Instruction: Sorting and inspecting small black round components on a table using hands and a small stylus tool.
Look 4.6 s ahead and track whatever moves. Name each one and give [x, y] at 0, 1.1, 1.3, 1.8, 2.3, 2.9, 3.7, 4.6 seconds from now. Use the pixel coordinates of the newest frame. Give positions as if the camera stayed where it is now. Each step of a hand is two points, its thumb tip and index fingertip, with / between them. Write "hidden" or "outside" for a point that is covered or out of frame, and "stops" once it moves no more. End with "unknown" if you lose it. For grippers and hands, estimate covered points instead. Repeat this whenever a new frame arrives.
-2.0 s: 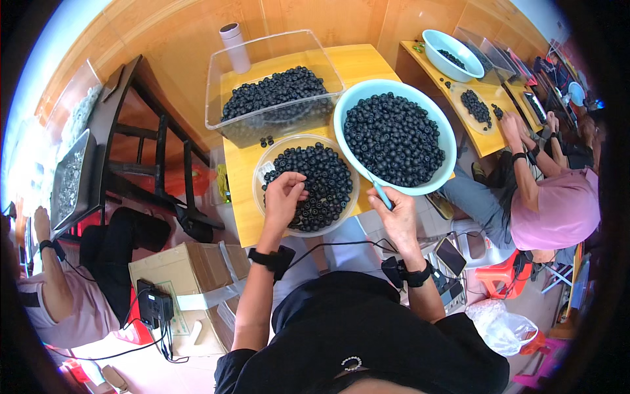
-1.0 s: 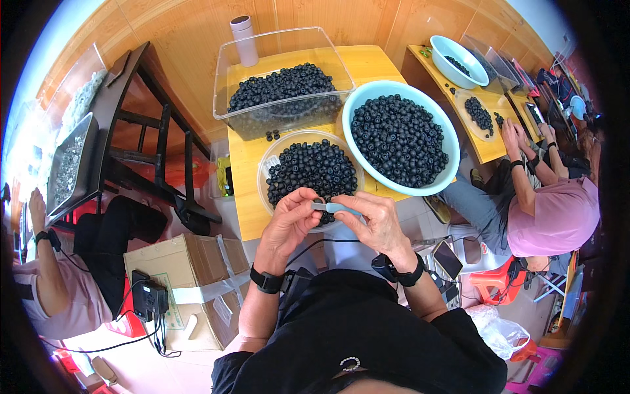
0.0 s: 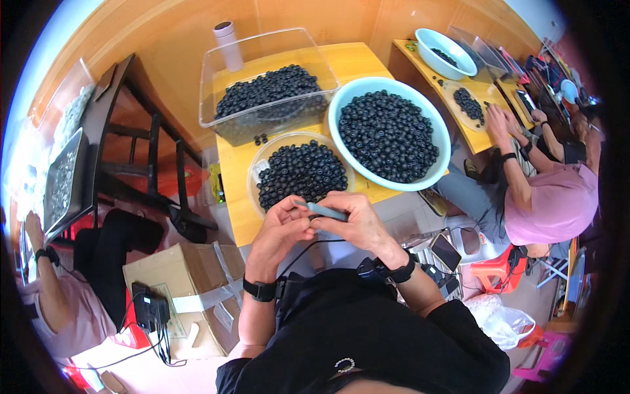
small knife with light blue handle: [322, 210] [392, 165] [382, 178] [373, 187] [345, 202] [323, 215] [340, 188] [328, 220]
small black round component: hidden hidden hidden hidden [309, 204] [308, 209] [296, 226] [320, 227]
left hand: [306, 221]/[303, 207] [295, 209]/[294, 204] [318, 214]/[318, 205] [323, 211]/[324, 205] [301, 204]/[303, 196] [298, 210]/[302, 200] [287, 227]/[291, 218] [311, 224]/[313, 215]
right hand: [316, 222]/[314, 212] [380, 171]/[379, 160] [372, 184]/[371, 177] [365, 193]/[363, 185] [344, 207]/[342, 198] [327, 224]/[328, 211] [339, 195]/[340, 187] [317, 233]/[315, 225]

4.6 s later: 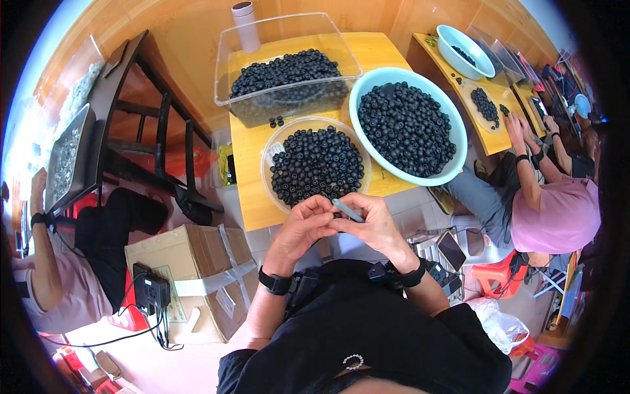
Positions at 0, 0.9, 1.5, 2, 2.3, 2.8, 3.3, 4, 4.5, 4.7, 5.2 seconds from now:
small knife with light blue handle: [345, 209] [423, 173] [418, 177] [339, 205] [338, 205] [339, 204] [356, 192] [344, 207] [458, 125] [437, 150] [386, 187]
small black round component: hidden hidden [285, 179] [321, 195] [321, 197] [322, 198] [325, 205] [336, 212] hidden hidden hidden
left hand: [327, 212]/[329, 203] [275, 191]/[278, 187] [279, 188]/[282, 179] [310, 194]/[316, 185] [310, 197]/[316, 188] [312, 198]/[314, 192] [317, 205]/[318, 194] [326, 213]/[327, 200] [291, 197]/[293, 191] [278, 197]/[279, 191] [281, 189]/[277, 184]
right hand: [332, 222]/[331, 214] [416, 173]/[419, 165] [411, 178]/[413, 170] [342, 213]/[340, 196] [339, 214]/[341, 199] [340, 211]/[341, 198] [352, 201]/[352, 189] [332, 224]/[330, 214] [448, 129]/[455, 121] [428, 154]/[432, 145] [377, 192]/[376, 185]

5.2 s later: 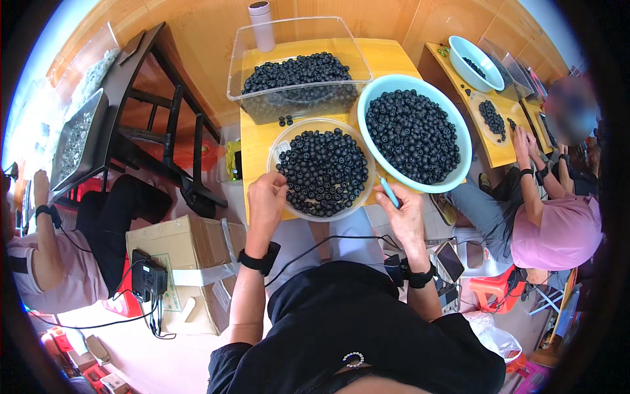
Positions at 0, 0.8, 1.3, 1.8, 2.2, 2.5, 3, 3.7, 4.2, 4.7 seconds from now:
small knife with light blue handle: [388, 191] [377, 197] [357, 201] [341, 207] [341, 205] [340, 202] [365, 189] [338, 206] [355, 195] [337, 209]
small black round component: hidden hidden [321, 192] [327, 197] [327, 196] [326, 195] [319, 198] [323, 199] [327, 204] hidden
left hand: [285, 186]/[282, 181] [294, 186]/[300, 179] [314, 191]/[320, 181] [319, 195]/[324, 187] [317, 196]/[322, 188] [316, 195]/[321, 188] [310, 197]/[314, 191] [313, 200]/[317, 193] [318, 203]/[321, 193] [324, 218]/[328, 206]
right hand: [379, 195]/[378, 189] [370, 203]/[368, 197] [354, 208]/[353, 198] [343, 214]/[345, 202] [343, 212]/[345, 201] [343, 211]/[345, 198] [366, 194]/[367, 186] [342, 213]/[343, 199] [348, 202]/[350, 190] [330, 223]/[327, 217]

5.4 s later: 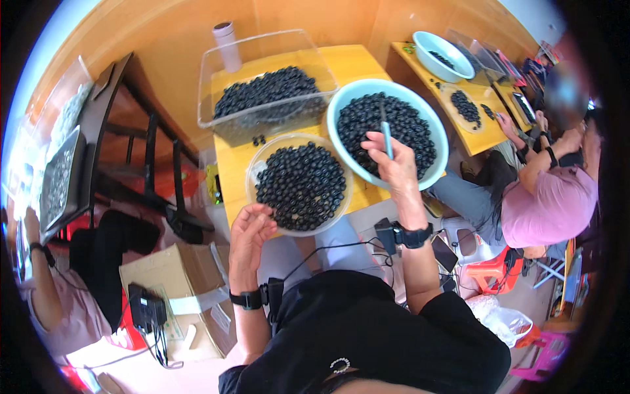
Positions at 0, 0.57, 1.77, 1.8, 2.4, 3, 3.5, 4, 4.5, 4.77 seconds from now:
small knife with light blue handle: [386, 133] [396, 160] [330, 212] [330, 212] [329, 201] [327, 211] [341, 211] [436, 105] [412, 168] [382, 176]
small black round component: hidden hidden [311, 205] [312, 206] [312, 213] [316, 222] [325, 225] hidden hidden hidden
left hand: [262, 215]/[261, 207] [286, 216]/[288, 209] [301, 208]/[308, 195] [301, 208]/[308, 195] [304, 214]/[307, 208] [310, 222]/[306, 213] [320, 224]/[320, 218] [299, 216]/[301, 212] [274, 209]/[273, 202] [306, 221]/[305, 213]
right hand: [370, 152]/[368, 138] [379, 172]/[376, 164] [334, 219]/[333, 206] [333, 219]/[333, 207] [334, 212]/[335, 201] [317, 226]/[315, 215] [327, 227]/[327, 221] [424, 116]/[425, 113] [398, 179]/[394, 173] [369, 188]/[366, 183]

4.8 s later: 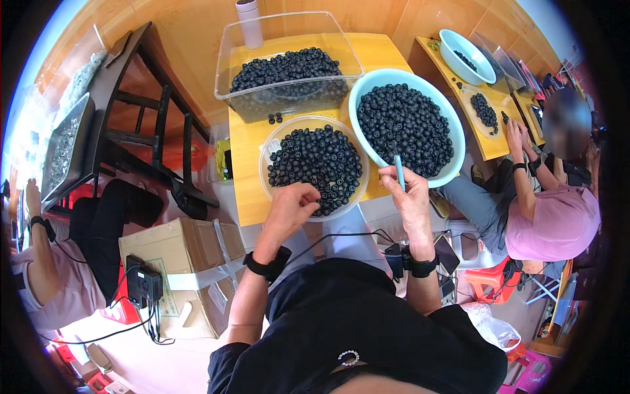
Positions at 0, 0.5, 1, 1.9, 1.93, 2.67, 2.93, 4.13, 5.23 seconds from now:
small knife with light blue handle: [399, 168] [393, 180] [351, 189] [338, 201] [337, 201] [345, 194] [334, 204] [401, 143] [411, 157]
left hand: [316, 206]/[316, 197] [324, 193]/[323, 184] [310, 188]/[318, 182] [312, 195]/[315, 188] [311, 195]/[315, 187] [310, 201]/[310, 192] [309, 200]/[310, 191] [301, 198]/[305, 193] [329, 190]/[331, 186]
right hand: [384, 179]/[381, 173] [380, 188]/[376, 183] [347, 199]/[344, 190] [337, 209]/[337, 196] [337, 209]/[337, 196] [345, 200]/[345, 188] [337, 212]/[337, 200] [394, 150]/[396, 135] [403, 159]/[402, 154]

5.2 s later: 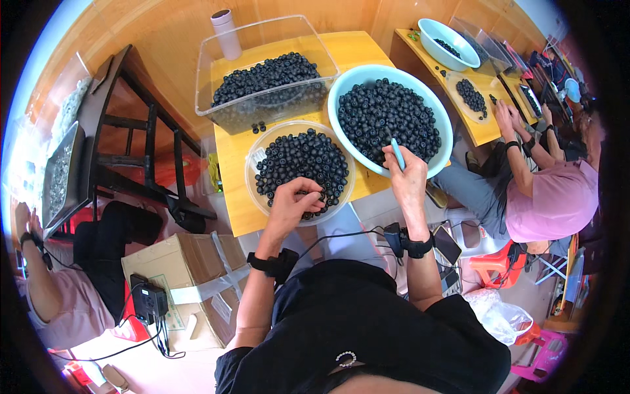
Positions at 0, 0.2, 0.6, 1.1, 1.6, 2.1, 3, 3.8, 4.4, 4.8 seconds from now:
small knife with light blue handle: [397, 152] [391, 164] [332, 201] [328, 202] [324, 204] [333, 190] [358, 189] [433, 153] [405, 168] [404, 169]
small black round component: [321, 196] [308, 192] [308, 195] [309, 196] [309, 199] [307, 207] hidden hidden hidden hidden
small black round component: hidden hidden hidden hidden hidden hidden hidden hidden [331, 202] [318, 187]
left hand: [317, 194]/[319, 189] [304, 193]/[307, 185] [297, 194]/[306, 186] [300, 198]/[306, 187] [301, 202]/[302, 195] [301, 208]/[301, 201] [312, 206]/[314, 205] [286, 197]/[288, 193] [328, 207]/[336, 197] [315, 192]/[318, 181]
right hand: [390, 155]/[388, 150] [380, 169]/[378, 159] [338, 205]/[333, 193] [333, 208]/[331, 196] [331, 208]/[328, 196] [334, 195]/[331, 187] [344, 206]/[342, 199] [419, 161]/[418, 152] [405, 170]/[402, 161] [406, 174]/[403, 163]

